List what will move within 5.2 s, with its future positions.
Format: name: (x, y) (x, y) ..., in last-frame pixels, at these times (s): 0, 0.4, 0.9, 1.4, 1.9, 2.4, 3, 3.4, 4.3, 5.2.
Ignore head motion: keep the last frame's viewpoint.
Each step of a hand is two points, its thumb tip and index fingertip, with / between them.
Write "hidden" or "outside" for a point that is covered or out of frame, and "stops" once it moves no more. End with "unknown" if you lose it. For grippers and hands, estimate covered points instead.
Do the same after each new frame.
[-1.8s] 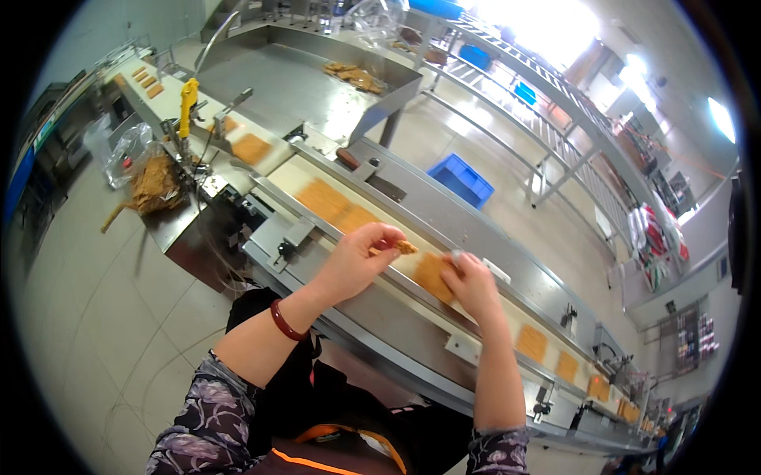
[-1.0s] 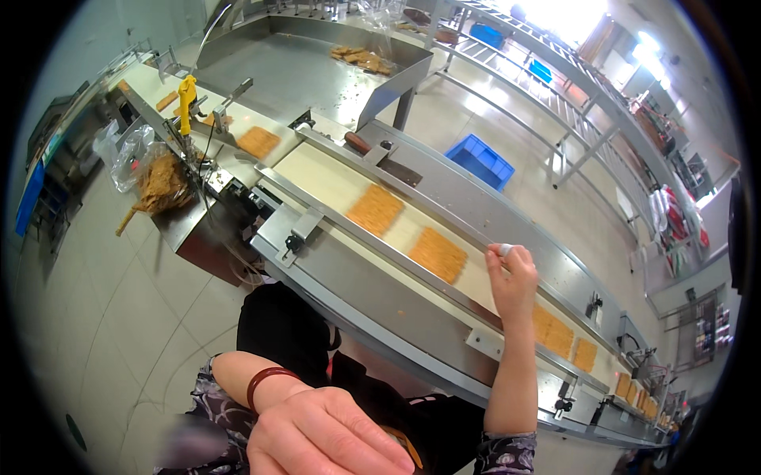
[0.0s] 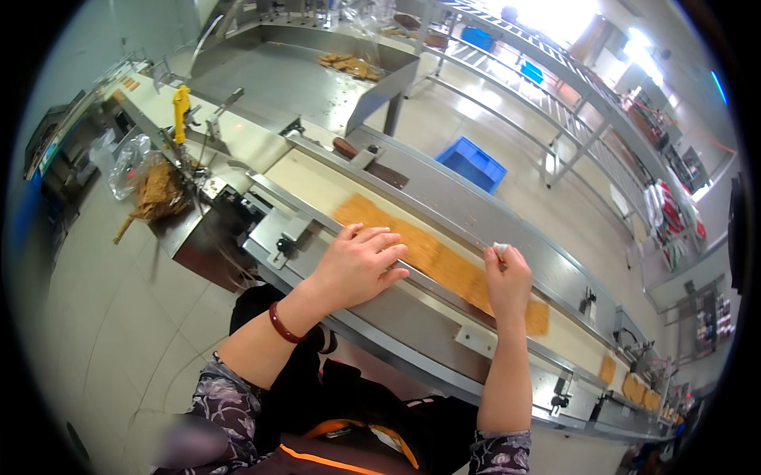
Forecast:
left hand: (403, 276)/(404, 254) (411, 271)/(402, 250) (414, 268)/(405, 250) (406, 252)/(402, 245) (404, 254)/(400, 253) (406, 256)/(400, 254) (406, 256)/(400, 255) (407, 257)/(399, 256) (407, 259)/(399, 258) (381, 254)/(377, 225)
right hand: (490, 251)/(491, 257) (481, 266)/(488, 269) (498, 260)/(508, 259) (492, 251)/(491, 255) (493, 249)/(489, 253) (491, 248)/(488, 252) (491, 249)/(488, 251) (490, 250)/(488, 252) (486, 252)/(485, 254) (454, 260)/(470, 252)

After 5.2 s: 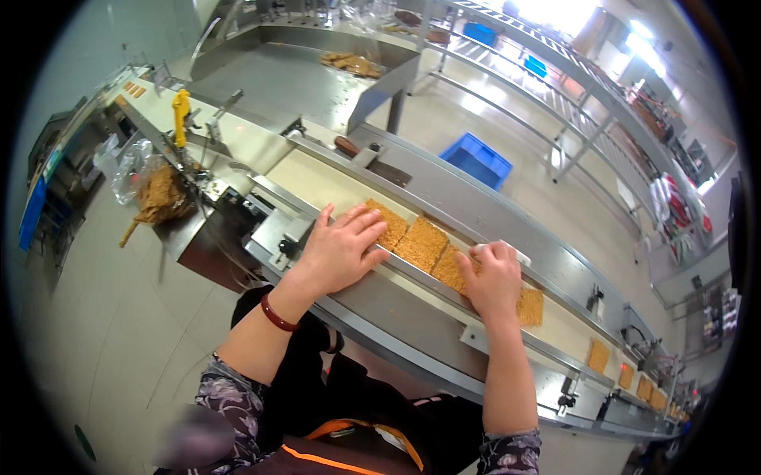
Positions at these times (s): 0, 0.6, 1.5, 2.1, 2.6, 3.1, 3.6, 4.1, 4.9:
left hand: (384, 253)/(380, 224) (401, 259)/(389, 238) (400, 242)/(396, 214) (398, 244)/(398, 229) (400, 245)/(399, 233) (402, 246)/(399, 235) stops
right hand: (459, 258)/(475, 250) (450, 255)/(450, 243) (483, 247)/(482, 248) (486, 248)/(483, 248) (486, 247)/(483, 248) (487, 247)/(484, 247) (493, 243)/(490, 240) (493, 245)/(490, 243) (487, 248)/(484, 248)

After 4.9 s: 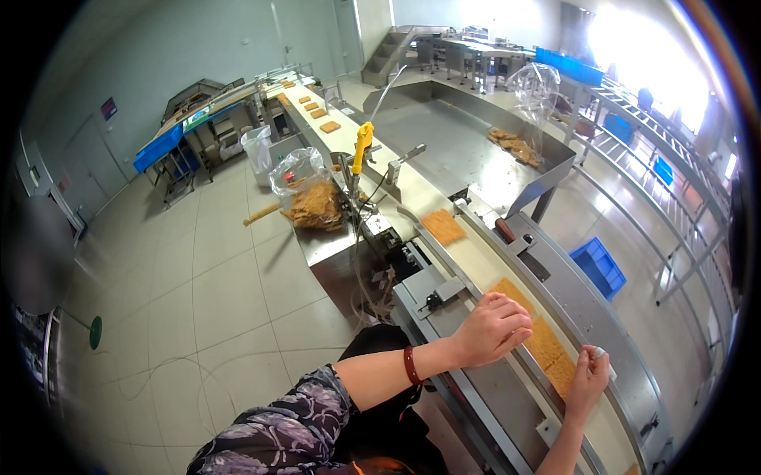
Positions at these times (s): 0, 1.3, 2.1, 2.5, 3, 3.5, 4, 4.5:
left hand: (526, 334)/(527, 326) (525, 331)/(525, 327) (521, 325)/(519, 320) (505, 305)/(501, 285) (515, 347)/(517, 320) (514, 343)/(518, 313) (509, 336)/(520, 309) (521, 329)/(523, 315)
right hand: (586, 354)/(584, 353) (586, 354)/(583, 354) (582, 353)/(580, 352) (563, 355)/(569, 362) (579, 356)/(580, 354) (598, 359)/(597, 365) (580, 350)/(581, 347) (587, 352)/(586, 348)

